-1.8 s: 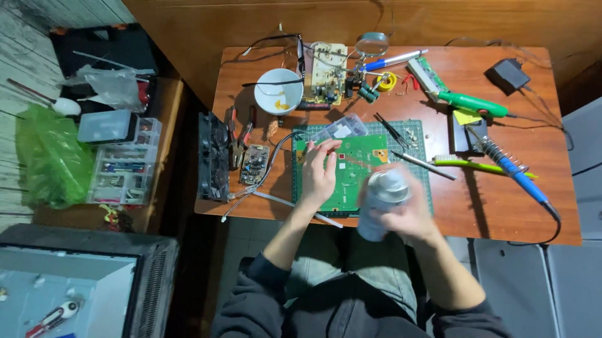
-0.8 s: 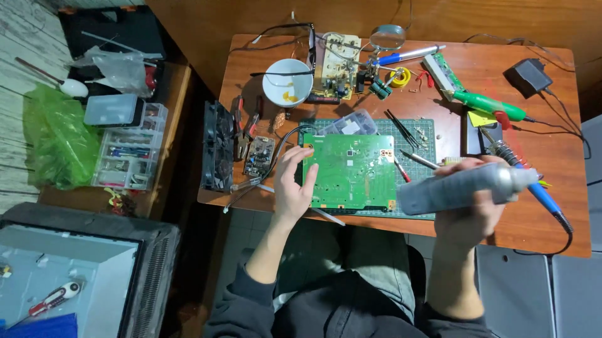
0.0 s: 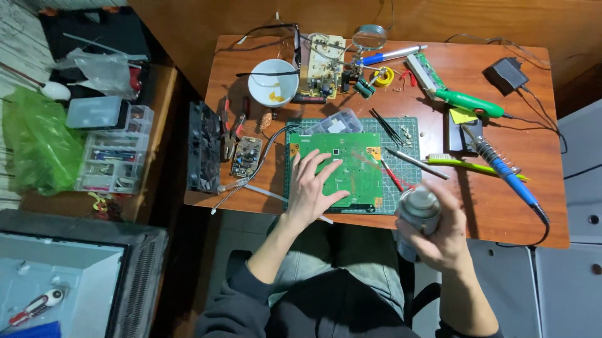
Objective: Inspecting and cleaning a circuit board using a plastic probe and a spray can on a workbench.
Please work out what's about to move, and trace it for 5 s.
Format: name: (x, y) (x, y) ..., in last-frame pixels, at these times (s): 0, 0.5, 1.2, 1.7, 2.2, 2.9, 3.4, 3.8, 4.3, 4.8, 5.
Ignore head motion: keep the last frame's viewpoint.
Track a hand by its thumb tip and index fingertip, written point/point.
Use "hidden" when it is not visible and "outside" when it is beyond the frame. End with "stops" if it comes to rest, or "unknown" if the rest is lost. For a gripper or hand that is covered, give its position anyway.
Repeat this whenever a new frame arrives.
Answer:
aerosol spray can with red straw: (416, 218) (398, 218) (381, 209) (383, 208) (410, 201) (383, 197) (385, 203) (391, 203) (443, 134) (439, 111) (443, 116)
large green circuit board: (335, 169) (335, 169) (337, 170) (336, 171) (329, 160) (330, 157) stops
left hand: (349, 192)/(340, 161) (352, 186)/(335, 160) (353, 184)/(332, 160) (356, 191)/(333, 159) (354, 195)/(331, 153) (353, 194)/(330, 151) (353, 193)/(331, 150) (353, 194)/(331, 151) stops
right hand: (390, 223)/(420, 182) (378, 227)/(381, 193) (368, 221)/(363, 188) (372, 221)/(367, 186) (387, 196)/(396, 158) (364, 199)/(369, 167) (367, 207)/(371, 173) (374, 209)/(380, 174) (426, 132)/(470, 101) (425, 106)/(458, 81) (428, 109)/(463, 86)

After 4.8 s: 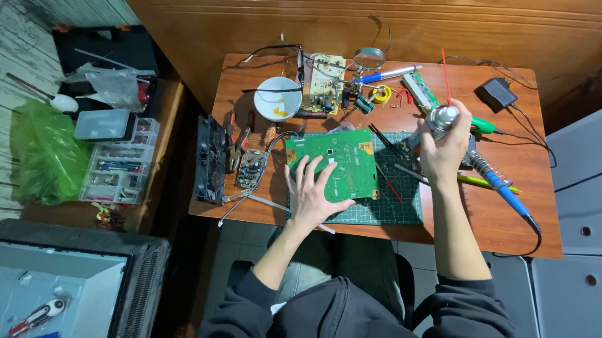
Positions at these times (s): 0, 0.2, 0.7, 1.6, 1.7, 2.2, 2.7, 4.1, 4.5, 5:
lime green plastic brush: (473, 180) (473, 180) (473, 180) (477, 180) (476, 182) (453, 183) (427, 185) (424, 178) (403, 174) (394, 172)
right hand: (421, 122)/(451, 100) (424, 125)/(455, 104) (434, 128)/(475, 105) (435, 174)/(434, 167) (435, 174)/(435, 165) (427, 177)/(429, 164) (431, 183)/(453, 177) (387, 168)/(372, 166) (367, 169)/(362, 165) (363, 169)/(361, 169)

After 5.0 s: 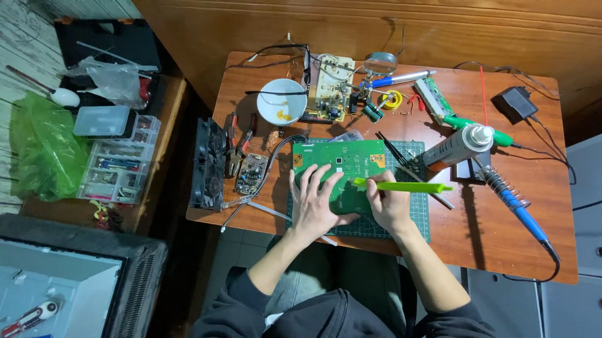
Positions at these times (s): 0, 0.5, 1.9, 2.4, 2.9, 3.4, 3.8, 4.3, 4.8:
lime green plastic brush: (403, 187) (394, 189) (393, 195) (401, 197) (391, 197) (395, 197) (393, 201) (403, 198) (403, 199)

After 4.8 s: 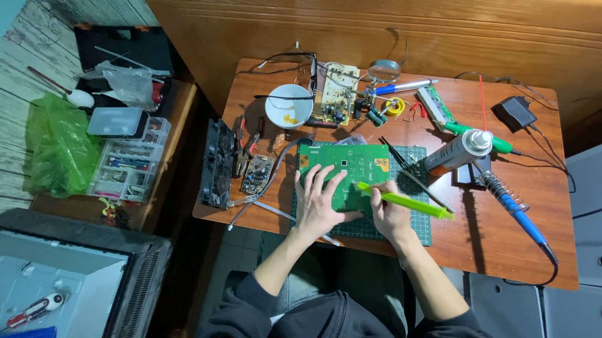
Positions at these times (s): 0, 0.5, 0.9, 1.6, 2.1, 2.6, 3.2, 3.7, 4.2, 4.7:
lime green plastic brush: (404, 201) (395, 199) (405, 194) (393, 191) (402, 200) (393, 203) (397, 203) (410, 198) (401, 207) (407, 199)

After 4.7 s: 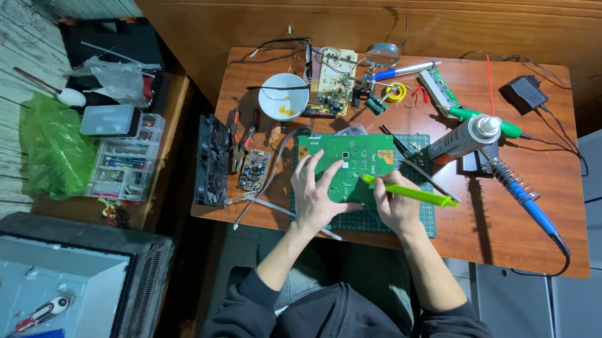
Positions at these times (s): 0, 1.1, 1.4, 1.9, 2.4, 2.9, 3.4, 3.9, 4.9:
lime green plastic brush: (410, 192) (410, 187) (412, 191) (442, 191) (445, 177) (428, 186) (413, 188) (407, 189) (403, 189)
left hand: (364, 206)/(342, 161) (365, 209)/(362, 170) (364, 206)/(366, 175) (361, 200)/(353, 168) (340, 180)/(336, 181) (363, 200)/(345, 165) (368, 203)/(348, 162) stops
right hand: (379, 179)/(375, 180) (373, 178)/(373, 176) (373, 180)/(370, 177) (407, 180)/(392, 174) (423, 174)/(402, 171) (389, 173)/(383, 169) (376, 178)/(374, 178) stops

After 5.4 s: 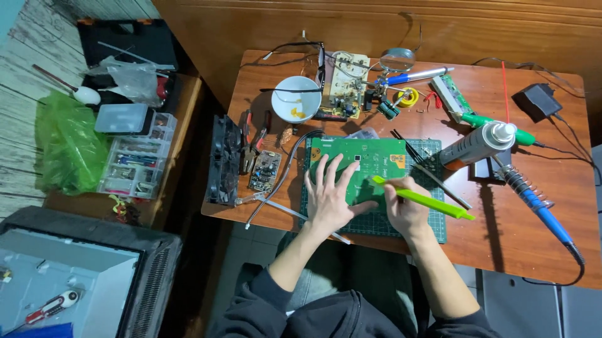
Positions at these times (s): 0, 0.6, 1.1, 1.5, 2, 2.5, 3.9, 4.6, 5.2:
lime green plastic brush: (423, 199) (418, 195) (416, 198) (415, 198) (418, 198) (411, 194) (420, 198) stops

